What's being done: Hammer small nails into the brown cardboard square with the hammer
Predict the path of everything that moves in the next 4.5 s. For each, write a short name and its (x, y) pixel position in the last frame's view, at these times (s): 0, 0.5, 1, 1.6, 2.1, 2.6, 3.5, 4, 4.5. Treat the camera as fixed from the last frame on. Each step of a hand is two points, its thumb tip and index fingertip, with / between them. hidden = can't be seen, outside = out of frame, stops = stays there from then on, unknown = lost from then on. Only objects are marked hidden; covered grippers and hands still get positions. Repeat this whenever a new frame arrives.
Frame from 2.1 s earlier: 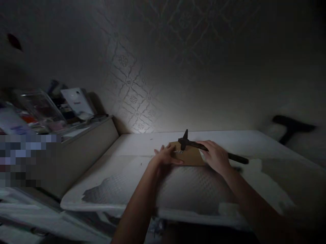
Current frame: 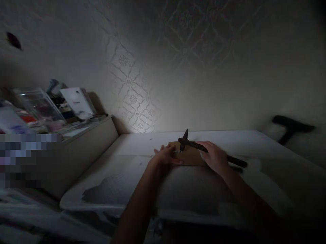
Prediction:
dark long-handled hammer: (212, 151) (215, 149) (230, 156) (231, 157) (231, 156) (230, 157) stops
right hand: (204, 151)/(196, 144) (206, 148)/(200, 141) (219, 149)/(216, 146) (221, 151)/(218, 147) (221, 151)/(218, 148) (220, 152)/(218, 149) (219, 148)/(219, 143) (192, 155)/(189, 149) (191, 154)/(188, 149)

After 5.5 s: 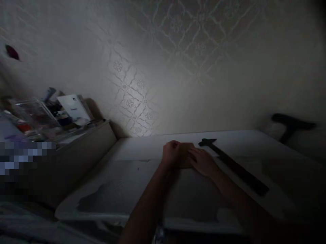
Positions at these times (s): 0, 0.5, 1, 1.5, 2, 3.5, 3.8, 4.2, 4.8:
dark long-handled hammer: (228, 160) (228, 160) (228, 160) (228, 160) (229, 160) (215, 152) stops
left hand: (179, 145)/(181, 145) (182, 149)/(182, 151) (182, 152)/(182, 154) (183, 154)/(183, 155) (182, 155)/(183, 156) (182, 158)/(183, 152) (182, 156)/(183, 152) (182, 154)/(181, 150) (180, 154)/(181, 150)
right hand: (189, 157)/(187, 152) (190, 157)/(188, 152) (190, 157)/(188, 152) (196, 154)/(194, 149) (218, 153)/(221, 150) (204, 150)/(200, 145) stops

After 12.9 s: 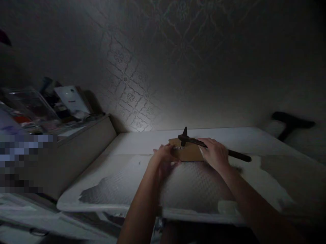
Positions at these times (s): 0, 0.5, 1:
dark long-handled hammer: (213, 147) (220, 150) (265, 148)
right hand: (202, 146)/(197, 141) (207, 145)/(205, 142) (251, 140)/(251, 140)

